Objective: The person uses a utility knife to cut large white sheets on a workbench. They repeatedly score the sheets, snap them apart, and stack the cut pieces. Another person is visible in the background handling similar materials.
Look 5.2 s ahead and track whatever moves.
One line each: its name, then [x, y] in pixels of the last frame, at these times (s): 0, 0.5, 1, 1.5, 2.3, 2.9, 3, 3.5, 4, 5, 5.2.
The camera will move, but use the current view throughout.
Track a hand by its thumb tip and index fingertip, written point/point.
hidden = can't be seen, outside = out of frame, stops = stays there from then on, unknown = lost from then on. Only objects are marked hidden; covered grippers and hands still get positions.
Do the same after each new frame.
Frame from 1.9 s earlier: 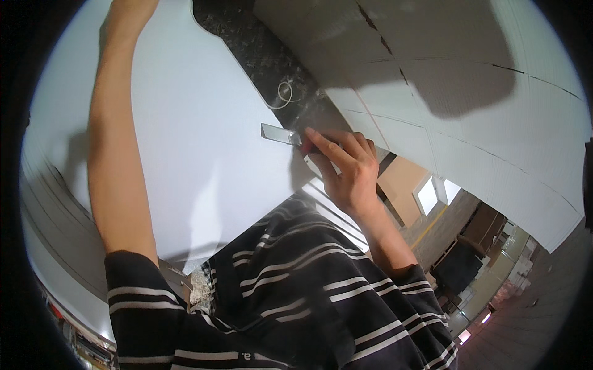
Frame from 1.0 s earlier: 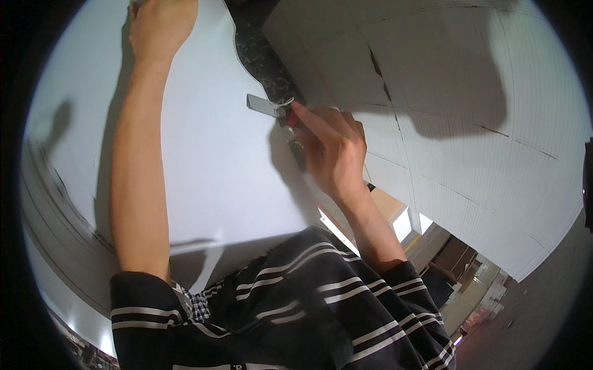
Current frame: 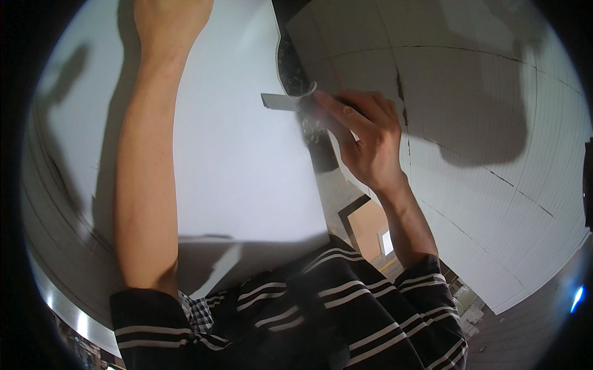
red and black utility knife: [313, 106] [295, 66] [302, 72] [304, 38] outside [319, 69] [320, 85] [359, 151] [343, 48] hidden hidden
white panel with curved notch: [208, 106] [206, 104] [211, 96] [208, 98] [166, 61] [161, 88] [157, 100] [163, 28] [175, 23] outside outside
left hand: outside outside outside outside [271, 16]/outside [264, 26]/outside [259, 28]/outside [242, 40]/outside outside unknown
right hand: [326, 119]/[317, 96] [312, 89]/[305, 61] [311, 88]/[309, 61] [306, 51]/[308, 28] outside [309, 57]/[309, 55] [315, 74]/[314, 71] [354, 144]/[352, 150] [337, 43]/[330, 39] unknown

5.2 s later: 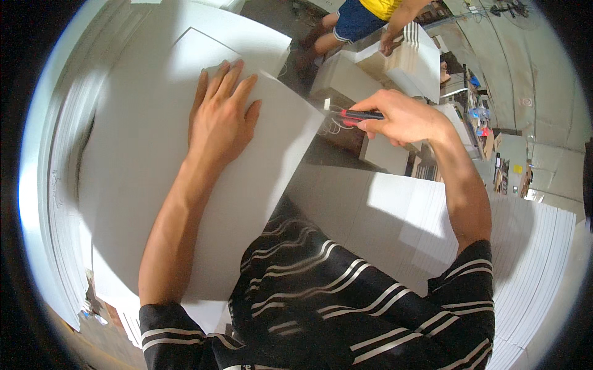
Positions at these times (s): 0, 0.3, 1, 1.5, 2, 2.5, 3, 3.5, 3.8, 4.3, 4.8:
red and black utility knife: [355, 116] [355, 119] [334, 146] [313, 137] [329, 130] [300, 199] [326, 130] [271, 225] [257, 248] [260, 272] [245, 285]
white panel with curved notch: [206, 157] [206, 159] [202, 159] [186, 160] [188, 173] [186, 174] [183, 170] [178, 179] [171, 181] [168, 181] [167, 178]
left hand: [252, 101]/[251, 76] [251, 103]/[251, 78] [208, 107]/[213, 80] [181, 94]/[181, 72] [204, 95]/[204, 69] [206, 92]/[207, 66] [201, 91]/[201, 63] [200, 86]/[202, 56] [201, 85]/[200, 53] [198, 81]/[201, 47] [198, 76]/[199, 51]
right hand: [363, 125]/[351, 119] [362, 129]/[351, 125] [329, 141]/[331, 130] [310, 128]/[318, 107] [321, 120]/[326, 99] [280, 192]/[270, 177] [319, 123]/[326, 103] [261, 217]/[260, 206] [243, 245]/[238, 229] [249, 270]/[237, 265] [234, 280]/[217, 275]

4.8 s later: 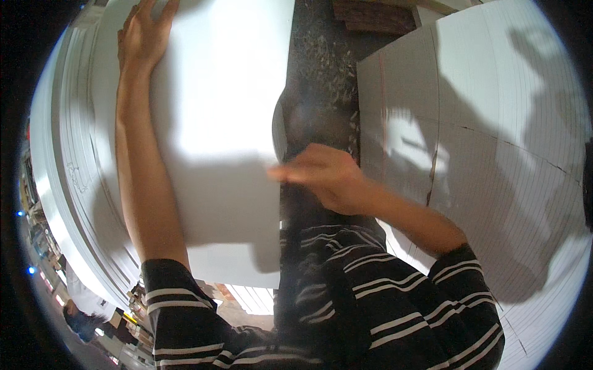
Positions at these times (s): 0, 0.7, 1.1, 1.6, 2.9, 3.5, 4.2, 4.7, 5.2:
red and black utility knife: [313, 174] [327, 182] [332, 262] [304, 168] [370, 215] [358, 217] [356, 250] [331, 247] [336, 254]
white panel with curved notch: [193, 106] [217, 135] [200, 111] [212, 147] [259, 336] [154, 72] [235, 93] [239, 106] [241, 107]
left hand: [168, 6]/outside [198, 45]/[185, 25] [183, 46]/[172, 26] [203, 84]/[186, 56] outside unknown
right hand: [299, 175]/[266, 169] [310, 188]/[276, 182] [315, 263]/[292, 263] [298, 172]/[275, 161] [365, 206]/[365, 199] [356, 211]/[354, 204] [361, 248]/[361, 236] [326, 256]/[337, 247] [330, 261]/[341, 253]

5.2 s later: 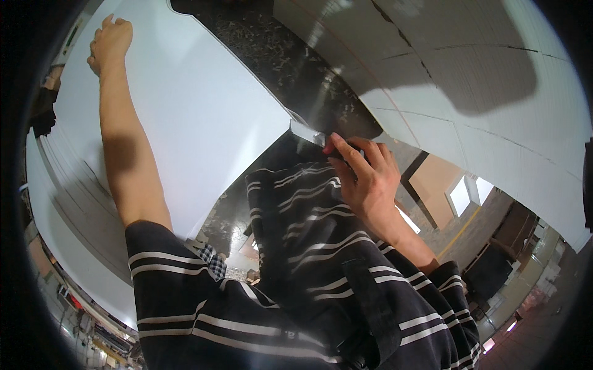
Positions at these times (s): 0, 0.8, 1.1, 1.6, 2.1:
red and black utility knife: [334, 146] [326, 124] [310, 105] [271, 57] [237, 24]
white panel with curved notch: [171, 102] [182, 102] [187, 102] [186, 98] [177, 91]
right hand: [337, 162]/[334, 136] [335, 142]/[328, 114] [321, 118]/[311, 92] [289, 64]/[275, 46] [249, 29]/[237, 14]

